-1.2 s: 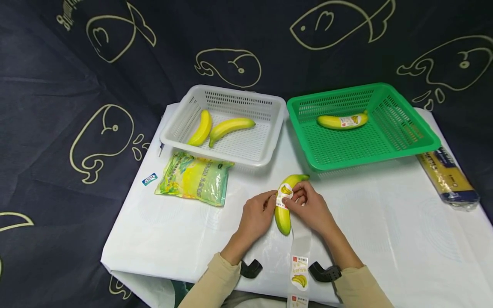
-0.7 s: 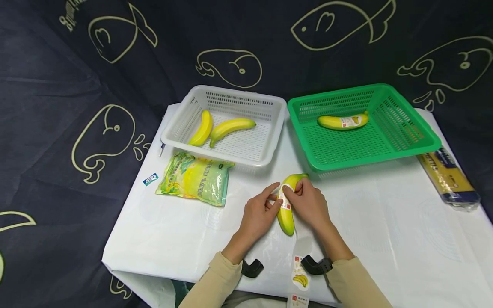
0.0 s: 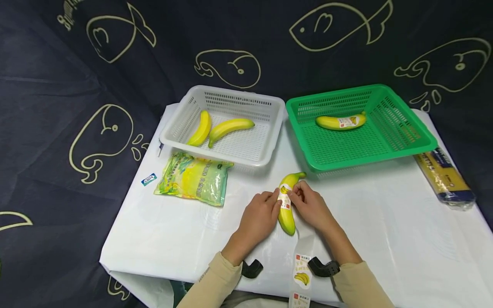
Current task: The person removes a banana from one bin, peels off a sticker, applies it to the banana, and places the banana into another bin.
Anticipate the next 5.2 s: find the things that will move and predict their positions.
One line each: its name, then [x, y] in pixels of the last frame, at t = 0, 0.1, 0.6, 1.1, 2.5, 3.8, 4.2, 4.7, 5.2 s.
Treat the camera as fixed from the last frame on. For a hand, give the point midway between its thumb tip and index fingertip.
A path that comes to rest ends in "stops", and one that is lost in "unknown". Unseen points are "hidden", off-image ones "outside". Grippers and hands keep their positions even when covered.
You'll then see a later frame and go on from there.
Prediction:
yellow banana with sticker: [285, 202] [285, 202] [284, 202] [284, 201] [279, 197] [282, 200] [304, 192] [328, 153] [348, 132]
green plastic basket: [357, 128] [357, 128] [357, 128] [357, 128] [359, 130] [362, 136] stops
left hand: [281, 196] [281, 196] [284, 200] [286, 202] [280, 198] [280, 204] [301, 197] [324, 156] [348, 133]
right hand: [292, 194] [293, 195] [292, 195] [291, 197] [394, 151] [385, 168] [387, 169] [388, 170] [390, 173]

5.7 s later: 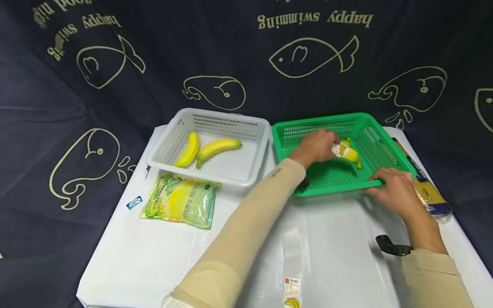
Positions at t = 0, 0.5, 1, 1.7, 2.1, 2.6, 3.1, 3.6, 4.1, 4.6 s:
yellow banana with sticker: [336, 150] [329, 158] [330, 165] [326, 162] stops
left hand: [339, 149] [331, 158] [329, 166] [335, 153] [319, 153] [258, 169] [245, 186] [245, 191] [241, 191] [241, 191]
right hand: [369, 188] [369, 186] [369, 186] [371, 186] [369, 183] [369, 183] [367, 182] [367, 182] [352, 177] [296, 144]

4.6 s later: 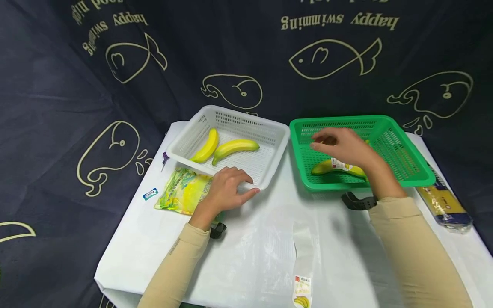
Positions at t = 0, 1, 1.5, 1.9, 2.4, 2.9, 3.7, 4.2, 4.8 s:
long plain yellow banana: [234, 145] [234, 145] [231, 147] [230, 145] [235, 136] [237, 131] [250, 129] [262, 136] [274, 167]
left hand: [256, 188] [256, 188] [256, 187] [255, 187] [256, 186] [257, 185] [259, 177] [255, 175] [246, 173]
right hand: [314, 144] [245, 136] [247, 148] [249, 144] [253, 137] [257, 134] [270, 135] [284, 146] [294, 175]

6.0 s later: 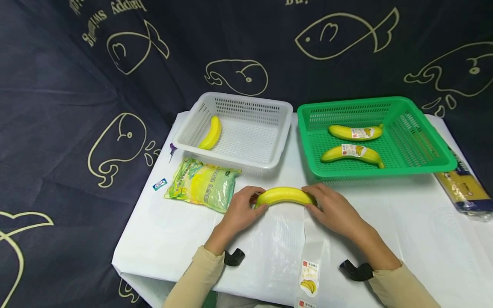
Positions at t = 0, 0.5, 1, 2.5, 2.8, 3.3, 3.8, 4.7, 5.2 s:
strip of banana stickers: [310, 276] [311, 278] [311, 277] [286, 214] [283, 214] [283, 208] [282, 215] stops
left hand: [267, 200] [266, 199] [266, 199] [271, 209] [269, 211] [276, 208] [281, 214] stops
right hand: [307, 199] [315, 220] [317, 249] [311, 213] [309, 209] [291, 215] [282, 220] [288, 221] [282, 224]

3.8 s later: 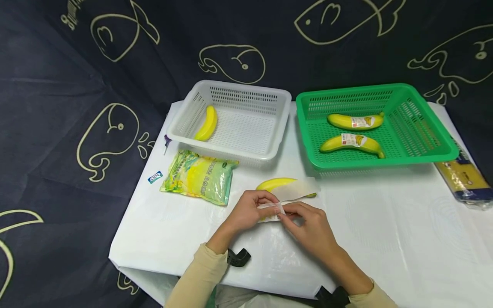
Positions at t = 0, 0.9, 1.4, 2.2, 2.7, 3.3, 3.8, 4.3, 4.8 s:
strip of banana stickers: [280, 208] [281, 208] [282, 207] [282, 213] [282, 215] stops
left hand: [280, 208] [282, 208] [284, 207] [285, 212] [282, 213] [282, 213] [282, 216] [280, 222] [275, 216]
right hand: [281, 214] [287, 215] [281, 218] [282, 223] [284, 225] [285, 224] [285, 227] [286, 233] [289, 225]

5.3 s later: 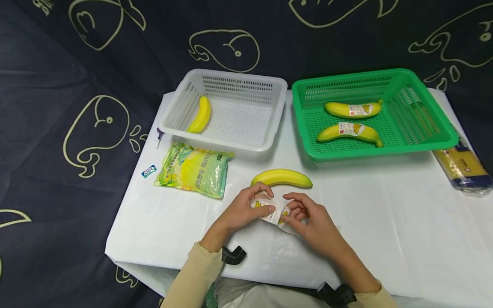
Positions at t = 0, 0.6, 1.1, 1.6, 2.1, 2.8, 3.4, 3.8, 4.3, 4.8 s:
left hand: [275, 205] [281, 204] [277, 200] [278, 201] [280, 204] [277, 199] [276, 198] [277, 197] [272, 192] [276, 195]
right hand: [285, 210] [294, 199] [285, 199] [284, 201] [284, 205] [285, 203] stops

